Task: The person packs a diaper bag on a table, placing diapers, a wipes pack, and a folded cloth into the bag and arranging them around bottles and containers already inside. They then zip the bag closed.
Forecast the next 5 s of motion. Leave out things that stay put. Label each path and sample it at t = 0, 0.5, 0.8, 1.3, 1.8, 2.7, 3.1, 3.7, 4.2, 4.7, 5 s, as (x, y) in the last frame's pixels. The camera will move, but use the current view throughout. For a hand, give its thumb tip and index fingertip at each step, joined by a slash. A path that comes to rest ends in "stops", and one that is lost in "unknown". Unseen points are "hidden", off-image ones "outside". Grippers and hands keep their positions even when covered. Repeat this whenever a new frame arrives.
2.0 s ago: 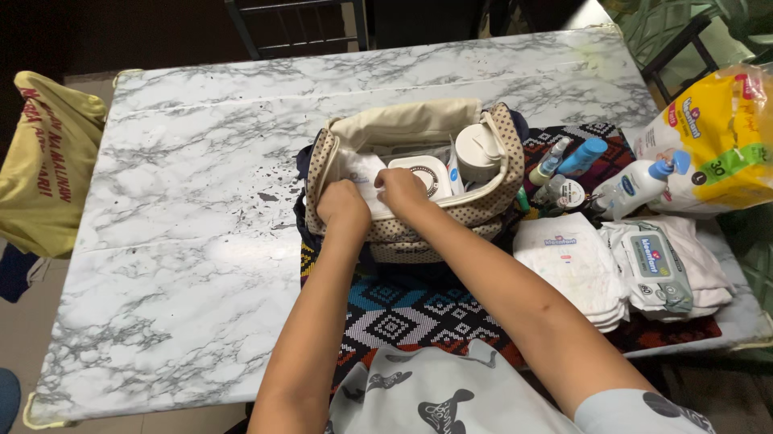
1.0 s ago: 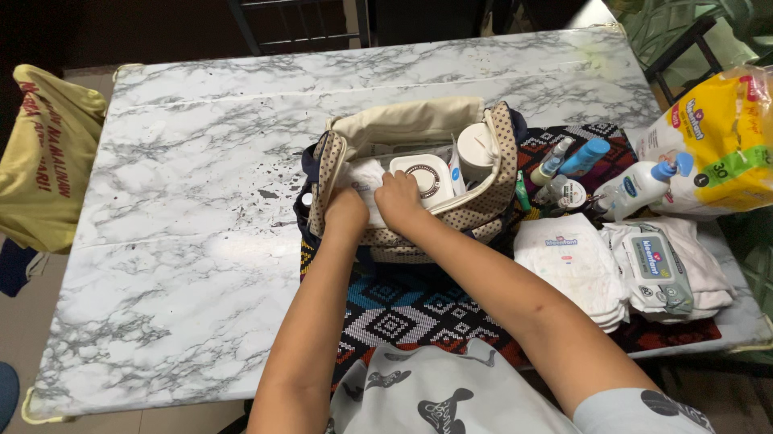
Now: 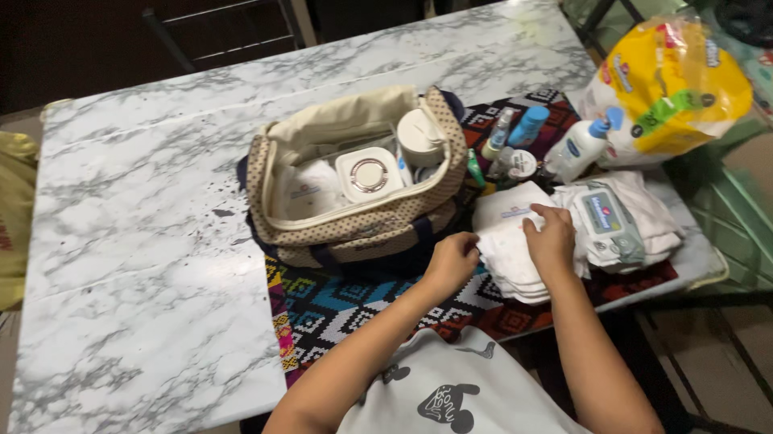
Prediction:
white diaper: (513, 233) (520, 236) (523, 238) (525, 240) (523, 223) (384, 210) (332, 156) (319, 175) (314, 191) (313, 194) (313, 182)
left hand: (473, 251)/(475, 238) (485, 257)/(476, 236) (491, 249)/(473, 240) (493, 249)/(489, 251) (483, 237)/(479, 233) (344, 233)/(337, 232) (281, 188)/(280, 190) (288, 194)/(289, 193) (299, 214)/(300, 212) (309, 220)/(301, 214) (321, 213)/(303, 186)
right hand: (525, 222)/(532, 206) (555, 231)/(565, 222) (558, 230)/(566, 227) (565, 226)/(570, 227) (565, 208)/(568, 204) (426, 194)/(430, 187) (372, 154)/(381, 148) (343, 176)/(348, 167) (333, 193)/(339, 181) (334, 199)/(325, 189) (325, 215)/(317, 181)

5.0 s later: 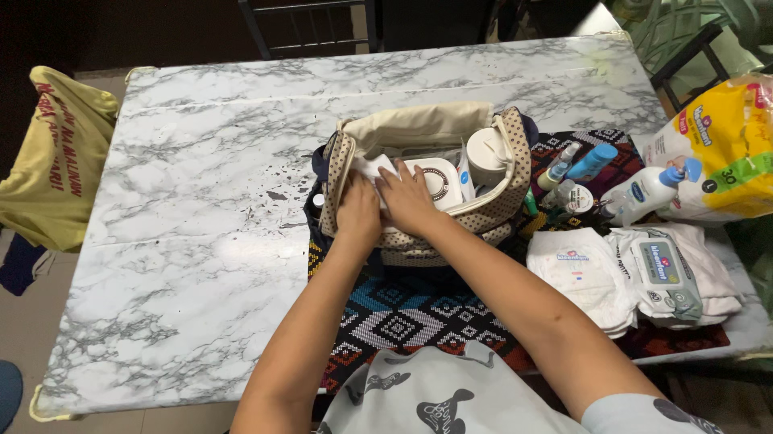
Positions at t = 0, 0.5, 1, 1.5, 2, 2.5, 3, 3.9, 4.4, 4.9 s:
white diaper: (372, 176) (372, 184) (371, 183) (371, 183) (376, 183) (361, 190) stops
left hand: (376, 207)/(363, 179) (384, 225)/(367, 211) (382, 224)/(369, 211) (378, 220)/(367, 208) (380, 207)/(367, 190) (524, 230)/(531, 211) (547, 267)/(540, 252) (546, 274)/(533, 273) (544, 276)/(535, 275) (553, 267)/(551, 255)
right hand: (382, 211)/(379, 176) (382, 229)/(378, 187) (381, 231)/(379, 189) (382, 233)/(376, 192) (395, 214)/(390, 186) (544, 211)/(546, 208) (601, 261)/(615, 254) (609, 267)/(619, 264) (616, 267)/(621, 261) (616, 260)/(617, 263)

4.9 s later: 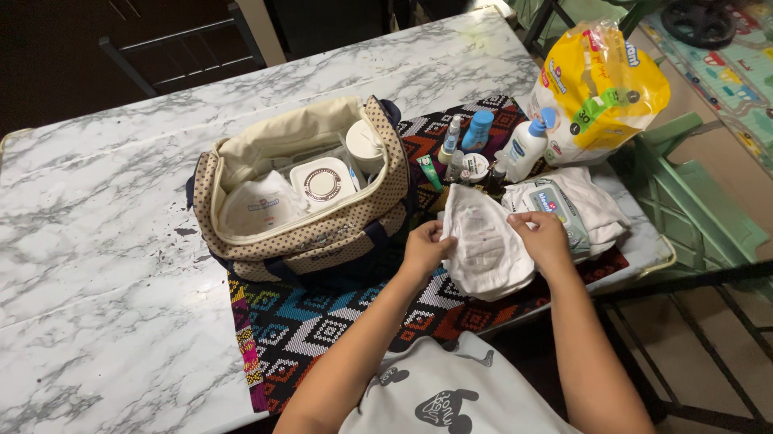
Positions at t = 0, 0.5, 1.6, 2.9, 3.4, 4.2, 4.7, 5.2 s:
white diaper: (483, 242) (467, 231) (370, 218) (276, 183) (266, 199) (270, 203) (268, 203) (260, 202)
left hand: (454, 239)/(452, 228) (433, 230)/(433, 218) (319, 229)/(321, 217) (244, 201)/(240, 195) (247, 211)/(250, 214) (263, 228)/(257, 221) (263, 222)/(258, 220) (277, 208)/(272, 204)
right hand: (511, 219)/(515, 221) (495, 216)/(490, 217) (406, 200)/(405, 191) (301, 187)/(309, 172) (286, 209)/(295, 188) (284, 215)/(292, 191) (283, 217)/(286, 182) (301, 200)/(302, 182)

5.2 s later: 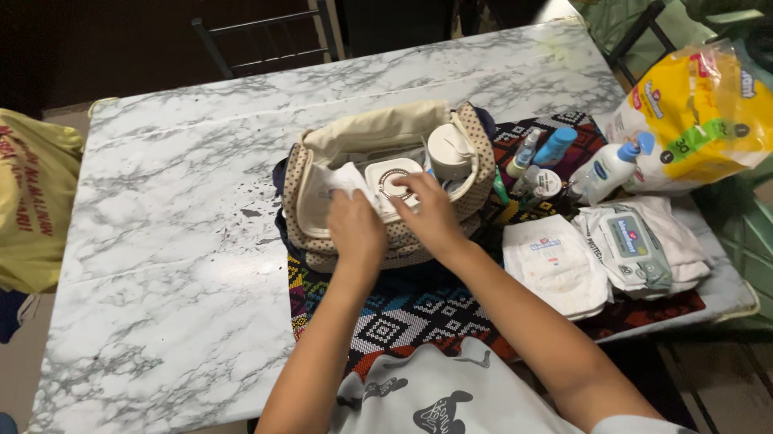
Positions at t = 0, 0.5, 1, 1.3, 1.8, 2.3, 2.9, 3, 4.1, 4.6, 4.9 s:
white diaper: (553, 263) (553, 263) (552, 261) (557, 264) (561, 267) (566, 264) (498, 249) (478, 247) (375, 176) (355, 192) (345, 192)
left hand: (365, 206)/(360, 201) (506, 240)/(504, 236) (515, 266)/(496, 247) (522, 268)/(509, 260) (530, 269)/(521, 268) (531, 266)/(530, 257) (450, 251)/(448, 243) (431, 251)/(431, 242) (341, 189)/(328, 183) (315, 186)/(315, 184) (312, 186)/(315, 189)
right hand: (394, 201)/(397, 184) (528, 229)/(535, 219) (576, 256)/(594, 242) (577, 255)/(593, 245) (580, 255)/(591, 246) (583, 240)/(582, 238) (531, 236)/(521, 217) (511, 234)/(503, 214) (400, 170)/(411, 154) (381, 198)/(391, 168) (366, 202)/(375, 176)

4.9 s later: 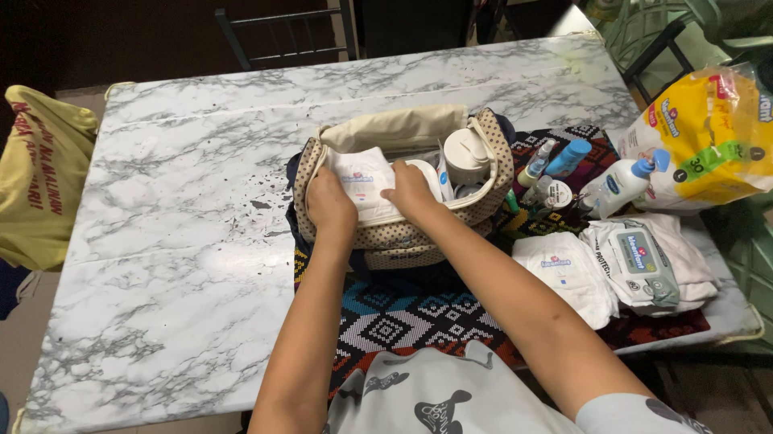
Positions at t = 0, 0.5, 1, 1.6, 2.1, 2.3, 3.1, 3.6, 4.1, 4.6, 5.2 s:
white diaper: (564, 277) (564, 277) (564, 277) (564, 277) (564, 277) (564, 277) (558, 268) (564, 272) (569, 279) (571, 277) (482, 229)
left hand: (331, 176)/(333, 179) (338, 194)/(328, 181) (334, 187)/(331, 186) (335, 192)/(314, 169) (365, 196)/(359, 184) (426, 205)/(420, 184) (517, 280)/(501, 259) (535, 278)/(525, 281) (549, 282)/(549, 273) (548, 277)/(550, 265) (448, 224)/(441, 212)
right hand: (382, 195)/(393, 170) (371, 204)/(383, 170) (380, 190)/(381, 185) (378, 194)/(373, 183) (402, 191)/(398, 177) (461, 207)/(460, 195) (564, 274)/(588, 255) (565, 281)/(593, 257) (574, 270)/(595, 258) (580, 254)/(578, 257) (514, 215)/(506, 205)

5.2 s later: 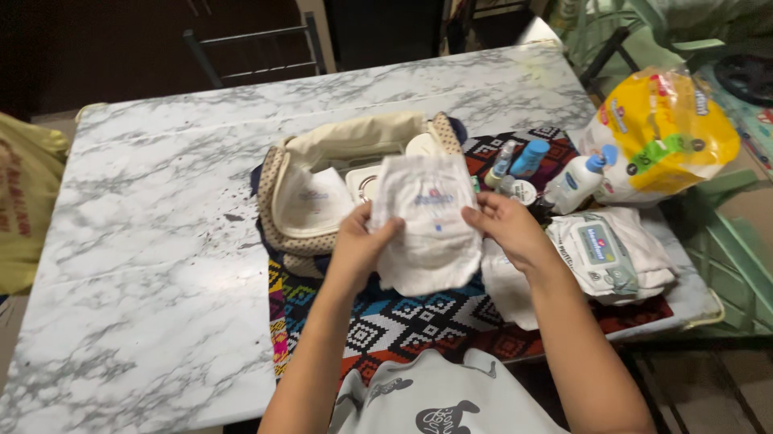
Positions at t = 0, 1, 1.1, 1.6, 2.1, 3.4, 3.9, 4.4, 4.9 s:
white diaper: (429, 223) (332, 157) (331, 158) (332, 177) (322, 191) (323, 198) (317, 192) stops
white diaper: (510, 287) (510, 287) (510, 287) (510, 287) (510, 287) (510, 287) (510, 287) (510, 287) (543, 259)
left hand: (400, 221)/(395, 210) (290, 163)/(290, 154) (288, 165)/(289, 156) (305, 186)/(303, 177) (304, 205)/(305, 205) (314, 223)/(308, 214) (393, 208)/(390, 201) (497, 266)/(486, 257) (504, 269)/(489, 268)
right hand: (465, 211)/(459, 202) (370, 156)/(375, 145) (368, 158)/(373, 148) (355, 188)/(367, 173) (339, 201)/(350, 187) (339, 202)/(337, 184) (412, 223)/(408, 209) (548, 261)/(560, 246) (541, 269)/(555, 247)

